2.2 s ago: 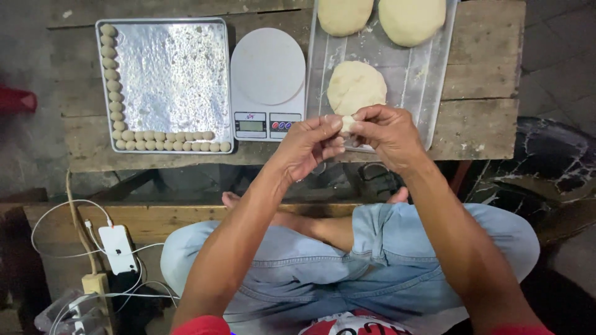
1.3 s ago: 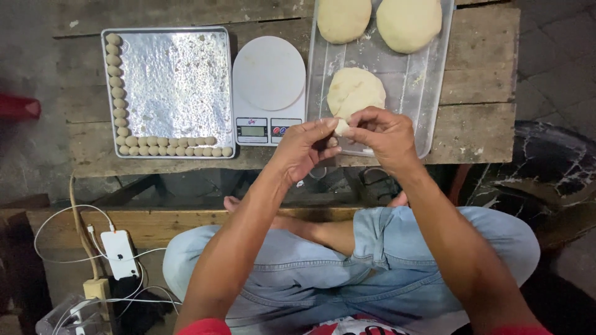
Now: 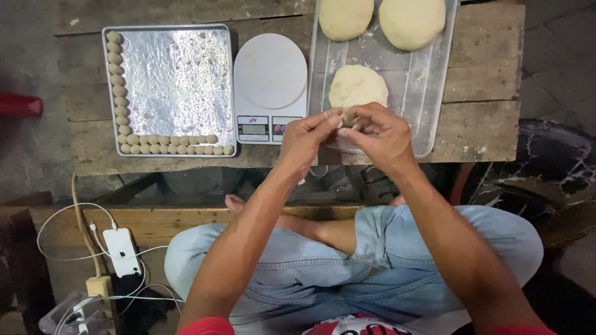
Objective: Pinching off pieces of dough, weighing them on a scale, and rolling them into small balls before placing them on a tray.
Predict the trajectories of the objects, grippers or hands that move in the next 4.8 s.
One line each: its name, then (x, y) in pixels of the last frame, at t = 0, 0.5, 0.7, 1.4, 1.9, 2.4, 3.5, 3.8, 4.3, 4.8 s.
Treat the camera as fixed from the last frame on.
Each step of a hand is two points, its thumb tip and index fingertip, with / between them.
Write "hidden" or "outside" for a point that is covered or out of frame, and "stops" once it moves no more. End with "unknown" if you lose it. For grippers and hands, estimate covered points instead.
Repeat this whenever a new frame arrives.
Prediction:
left hand: (340, 119)/(337, 110) (342, 122)/(346, 111) (354, 153)/(367, 151) (357, 150)/(372, 139) (370, 149)/(385, 121) (328, 115)/(357, 92) (331, 105)/(359, 86) (369, 130)/(392, 100) (365, 149)/(376, 131) (360, 135)/(374, 128)
right hand: (343, 132)/(348, 116) (336, 134)/(345, 109) (359, 135)/(351, 93) (341, 188)/(337, 123) (355, 173)/(366, 105) (331, 195)/(331, 146) (330, 191)/(326, 136) (354, 174)/(360, 112) (339, 192)/(330, 131) (355, 159)/(360, 92)

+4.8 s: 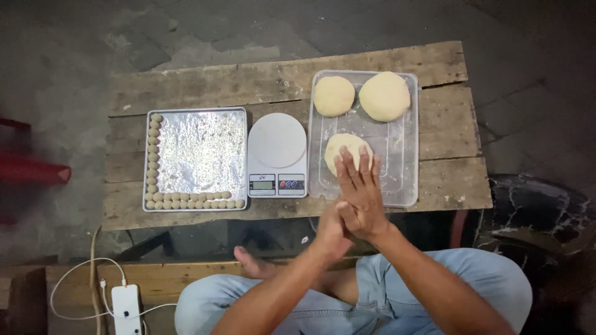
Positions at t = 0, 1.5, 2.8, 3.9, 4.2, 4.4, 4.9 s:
small dough ball: hidden (307, 179) hidden hidden hidden hidden (234, 185)
left hand: (341, 201)/(352, 196) (321, 177)/(319, 167) (225, 177)/(228, 170) (235, 184)/(235, 179) (237, 186)/(233, 180) (241, 185)/(235, 175) (312, 173)/(313, 148)
right hand: (334, 212)/(331, 163) (343, 174)/(347, 157) (249, 230)/(243, 231) (371, 156)/(372, 154) (374, 157)/(380, 150) (372, 163)/(381, 152) (372, 184)/(386, 156)

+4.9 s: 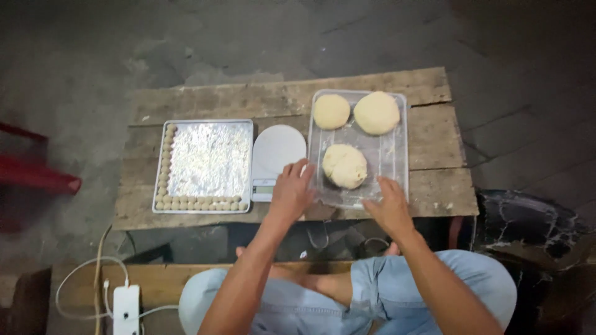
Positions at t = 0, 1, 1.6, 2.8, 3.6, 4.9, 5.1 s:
left hand: (311, 190)/(312, 168) (342, 204)/(345, 172) (440, 223)/(466, 208) (342, 193)/(353, 171) (357, 180)/(345, 156) (292, 161)/(290, 150) (285, 165)/(282, 154)
right hand: (366, 204)/(377, 178) (352, 183)/(360, 170) (359, 186)/(365, 166) (355, 189)/(358, 184) (371, 166)/(364, 160) (367, 173)/(369, 161) (386, 177)/(401, 167)

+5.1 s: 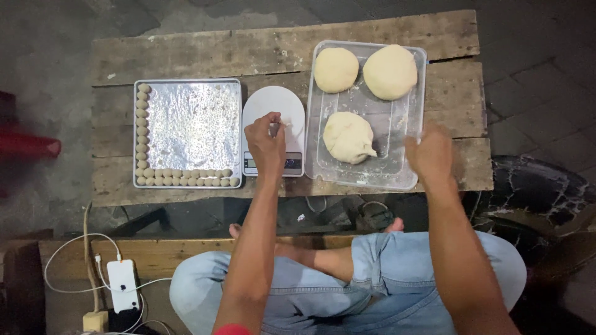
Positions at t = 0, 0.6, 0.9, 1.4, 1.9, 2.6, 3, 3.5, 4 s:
small dough ball: (283, 125) (284, 127) (284, 127) (291, 127) (348, 151) (349, 159) (356, 155) (350, 152) (349, 154)
left hand: (282, 127)/(278, 114) (273, 148)/(268, 128) (280, 144)/(270, 125) (297, 129)/(295, 122) (353, 160)/(348, 148) (345, 152)/(345, 153) (355, 152)/(352, 152) (350, 158)/(346, 145) (344, 151)/(340, 145)
right hand: (405, 139)/(424, 126) (428, 127)/(422, 130) (424, 130)/(425, 127) (348, 164)/(350, 146) (356, 158)/(357, 149) (353, 164)/(359, 148) (357, 161)/(356, 151) (353, 160)/(358, 147) (355, 158)/(362, 148)

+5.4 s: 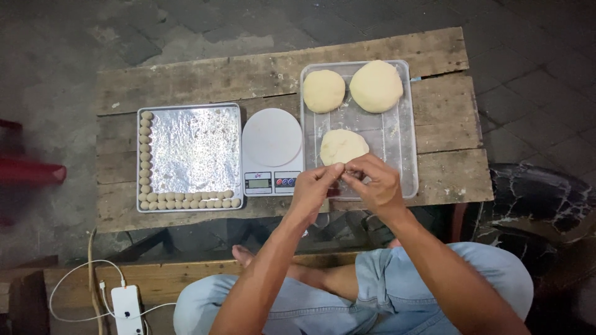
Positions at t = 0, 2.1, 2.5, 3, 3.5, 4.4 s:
left hand: (342, 166)/(343, 171) (360, 199)/(367, 193) (353, 193)/(364, 181) (356, 191)/(360, 177) (330, 195)/(343, 153) (339, 187)/(350, 168)
right hand: (340, 176)/(344, 168) (352, 210)/(354, 158) (342, 216)/(338, 172) (342, 210)/(342, 161) (326, 225)/(321, 179) (320, 239)/(308, 193)

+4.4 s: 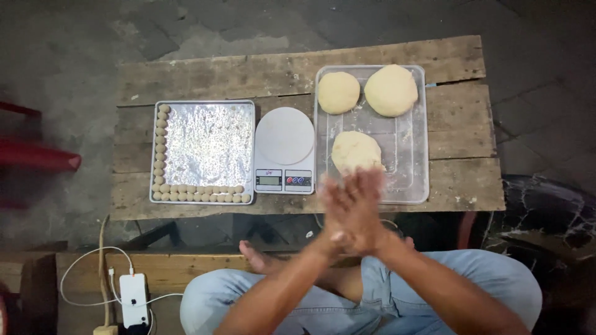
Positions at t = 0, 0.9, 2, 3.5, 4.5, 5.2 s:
small dough ball: hidden hidden hidden (232, 180) (237, 187) (245, 188)
left hand: (353, 187)/(364, 169) (360, 214)/(370, 203) (359, 201)/(370, 192) (228, 185)/(236, 179) (232, 185)/(237, 178) (351, 201)/(361, 174)
right hand: (332, 237)/(323, 191) (347, 217)/(345, 172) (339, 236)/(330, 188) (376, 161)/(379, 146) (383, 159)/(383, 151) (367, 168)/(378, 159)

